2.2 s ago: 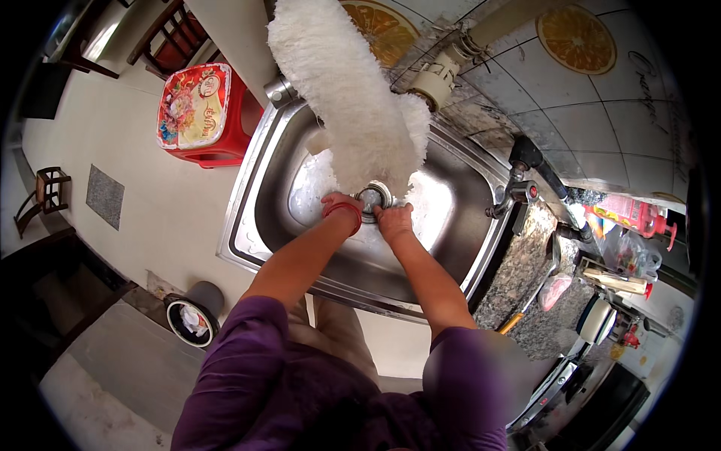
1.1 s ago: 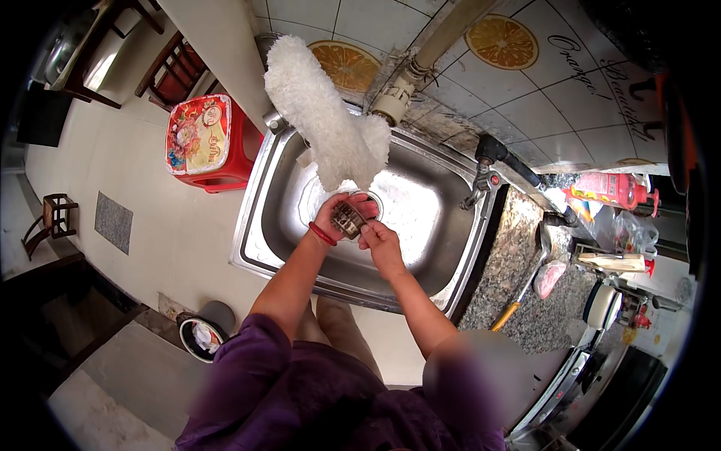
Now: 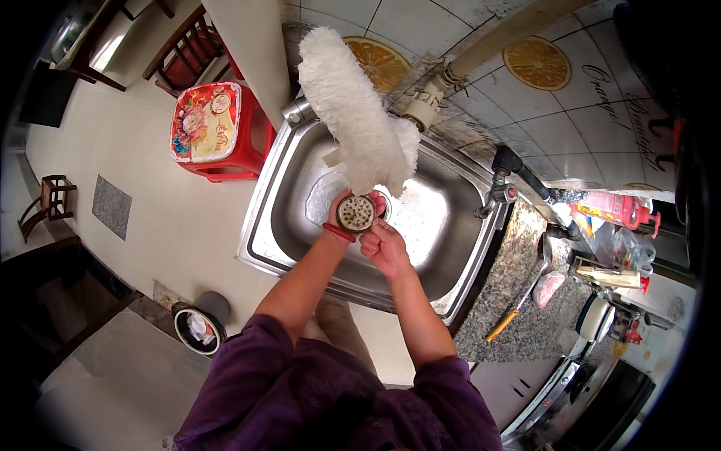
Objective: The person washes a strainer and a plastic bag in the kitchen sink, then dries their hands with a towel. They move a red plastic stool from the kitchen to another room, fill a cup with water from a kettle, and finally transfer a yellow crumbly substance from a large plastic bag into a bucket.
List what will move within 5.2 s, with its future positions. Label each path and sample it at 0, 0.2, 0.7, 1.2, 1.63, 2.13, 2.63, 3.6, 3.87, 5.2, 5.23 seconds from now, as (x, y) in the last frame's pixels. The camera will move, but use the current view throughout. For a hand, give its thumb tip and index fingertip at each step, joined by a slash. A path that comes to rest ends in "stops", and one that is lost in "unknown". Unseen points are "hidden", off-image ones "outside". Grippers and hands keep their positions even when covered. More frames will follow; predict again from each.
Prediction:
round metal sink strainer: (356, 213) (369, 217) (356, 217) (389, 209) (371, 210) stops
clump of white food scraps: hidden hidden hidden (329, 202) (333, 222) (334, 286) (215, 385) hidden hidden hidden hidden
left hand: (355, 190)/(372, 189) (349, 189)/(369, 187) (344, 185)/(370, 190) (325, 183)/(338, 184) (333, 203)/(346, 205) (322, 262)/(339, 266) (205, 380)/(208, 376) (241, 361)/(247, 364) (229, 316)/(238, 328) (445, 180)/(453, 193) (439, 176)/(449, 190)
right hand: (375, 219)/(375, 228) (379, 222)/(378, 227) (374, 223)/(371, 221) (400, 220)/(395, 221) (382, 226)/(383, 219) (418, 216)/(396, 213) (391, 233)/(391, 235) (390, 244)/(393, 246) (425, 239)/(428, 239) (454, 199)/(453, 197) (450, 195)/(450, 192)

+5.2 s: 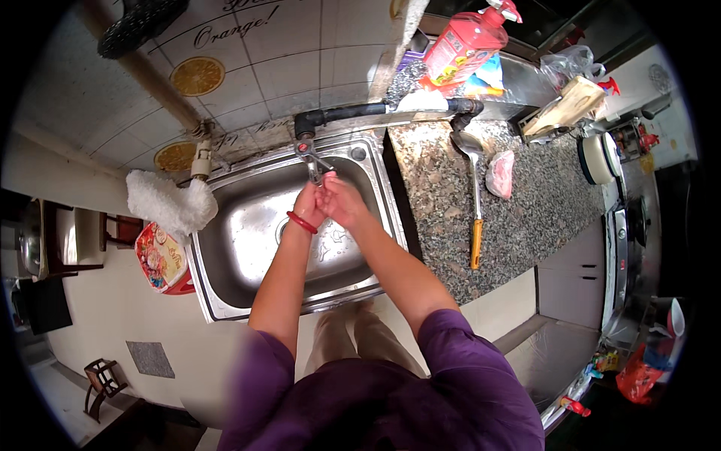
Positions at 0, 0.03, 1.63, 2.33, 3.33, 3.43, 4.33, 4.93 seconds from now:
clear plastic bag: (500, 174) (500, 174) (377, 209) (327, 228) (318, 212) (318, 213) (320, 218) (326, 223)
piece of raw pork: (500, 174) (500, 174) (377, 210) (324, 223) (316, 214) stops
left hand: (312, 173)/(329, 176) (306, 175)/(324, 177) (345, 239)/(343, 240) (310, 236)/(312, 234) (288, 204)/(316, 197) (290, 204)/(316, 197) (280, 222)/(289, 216) (291, 211)/(300, 207)
right hand: (327, 182)/(324, 180) (322, 181)/(320, 179) (396, 222)/(398, 191) (346, 237)/(336, 203) (343, 214)/(330, 203) (341, 214)/(334, 208) (362, 225)/(363, 217) (349, 224)/(353, 229)

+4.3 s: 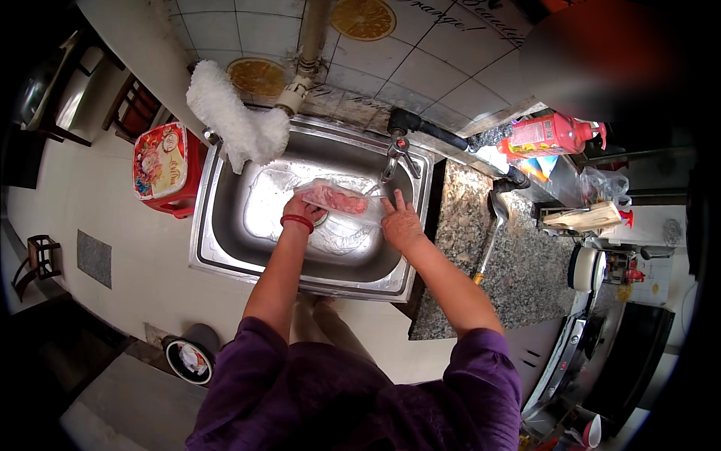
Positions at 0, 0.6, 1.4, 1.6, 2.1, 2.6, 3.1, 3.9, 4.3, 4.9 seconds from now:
clear plastic bag: (344, 205) (347, 212) (324, 210) (317, 214) (224, 221) (313, 237) (304, 247) (254, 290) (231, 396) hidden
piece of raw pork: (338, 201) (339, 202) (372, 215) (368, 208) (364, 208) (352, 209) stops
left hand: (302, 190)/(312, 188) (320, 185)/(332, 187) (294, 187)/(289, 200) (289, 206)/(283, 216) (227, 213)/(226, 226) (288, 228)/(298, 233) (299, 243)/(303, 237) (248, 300)/(249, 282) (227, 398)/(228, 394) (169, 376)/(172, 371)
right hand: (384, 231)/(386, 224) (369, 224)/(369, 230) (387, 207)/(374, 199) (386, 198)/(372, 194) (367, 195)/(377, 193) (329, 228)/(322, 228) (321, 255)/(320, 244) (358, 215)/(356, 214) (375, 215)/(374, 215) (376, 229)/(374, 231)

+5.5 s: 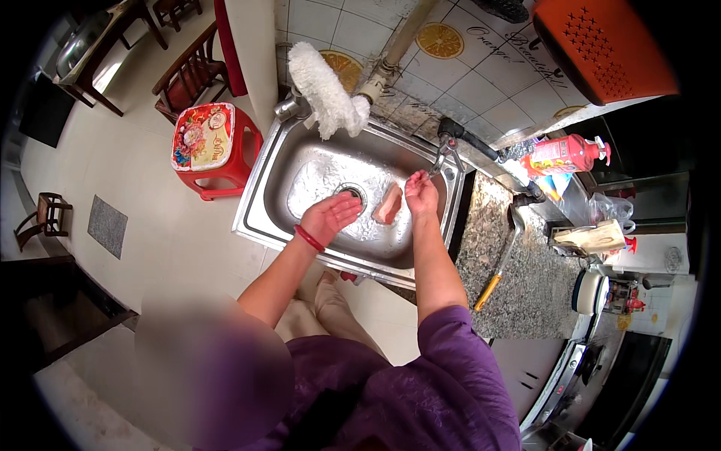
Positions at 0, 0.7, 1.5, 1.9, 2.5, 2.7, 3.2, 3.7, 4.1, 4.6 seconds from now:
metal spatula with yellow handle: (506, 253) (506, 253) (506, 253) (506, 253) (506, 253) (506, 253) (503, 258) (455, 262) (431, 228) (428, 229)
left hand: (336, 198)/(348, 196) (415, 167)/(420, 173) (426, 186)/(430, 189) (422, 171)/(423, 166) (428, 188)/(425, 176) (386, 196)/(379, 190) (331, 224)/(331, 222) (323, 220)/(324, 220) (367, 194)/(368, 185) (441, 181)/(448, 166)
right hand: (424, 173)/(421, 172) (409, 174)/(412, 172) (422, 175)/(411, 180) (430, 183)/(412, 178) (413, 173)/(417, 166) (420, 179)/(423, 174) (486, 286)/(491, 289) (459, 297)/(450, 301) (435, 274)/(439, 268) (441, 254)/(442, 255)

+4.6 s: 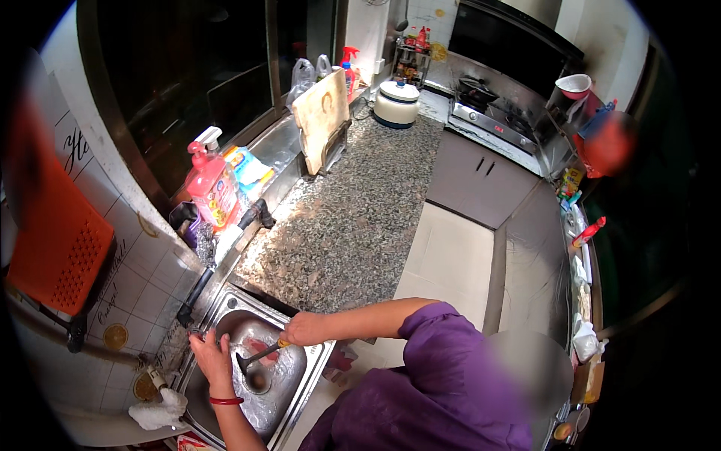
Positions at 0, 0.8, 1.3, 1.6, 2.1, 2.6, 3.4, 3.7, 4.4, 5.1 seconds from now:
metal spatula with yellow handle: (263, 354) (282, 370) (326, 336) (382, 256) (444, 176) (496, 133) (515, 100) (516, 95) (497, 86) (502, 90)
metal faucet lever: (202, 335) (195, 335) (186, 332) hidden hidden hidden hidden hidden hidden hidden
left hand: (221, 341)/(209, 333) (204, 342)/(201, 339) (216, 398)/(221, 391) (284, 356)/(269, 356) (346, 207)/(343, 207) (442, 101)/(440, 99) (481, 85)/(474, 80) (477, 86)/(472, 83) (476, 82)/(471, 80) (469, 85)/(467, 81)
right hand: (290, 339)/(292, 336) (321, 359)/(320, 353) (371, 333)/(364, 323) (415, 272)/(410, 262) (455, 201)/(457, 207) (504, 152)/(498, 155) (521, 115)/(517, 117) (519, 108)/(515, 110) (494, 94)/(491, 98) (494, 131)/(492, 131)

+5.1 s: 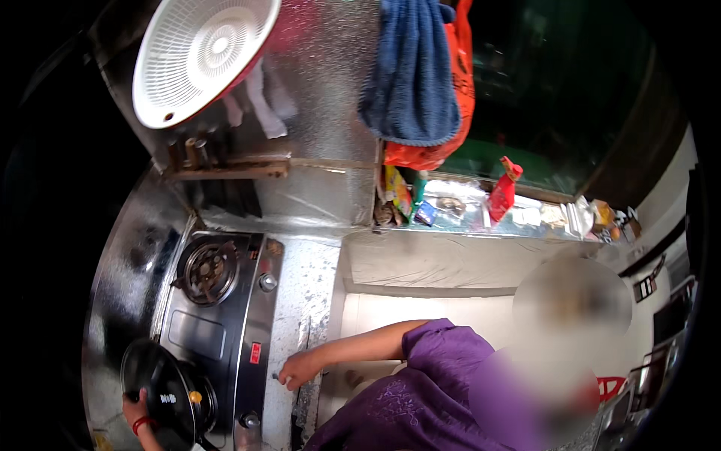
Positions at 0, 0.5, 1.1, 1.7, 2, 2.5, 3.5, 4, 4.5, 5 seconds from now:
blue hand towel: (412, 77) (412, 77) (383, 39) (419, 38) (417, 47) (412, 33) (406, 56) (446, 69) (406, 84) (416, 38)
left hand: (142, 391)/(132, 392) (246, 292)/(235, 281) (371, 71)/(386, 65) (440, 74)/(392, 26) (424, 27)/(392, 10) (386, 4)/outside outside (366, 120)/(376, 125) (404, 71)/(422, 55) (389, 90)/(450, 84)
right hand: (295, 381)/(293, 383) (438, 198)/(433, 195) (430, 34)/(416, 59) (428, 29)/(417, 21) (431, 54)/(400, 32) (443, 73)/(401, 46) (417, 79)/(389, 53) (495, 98)/(451, 77) outside outside

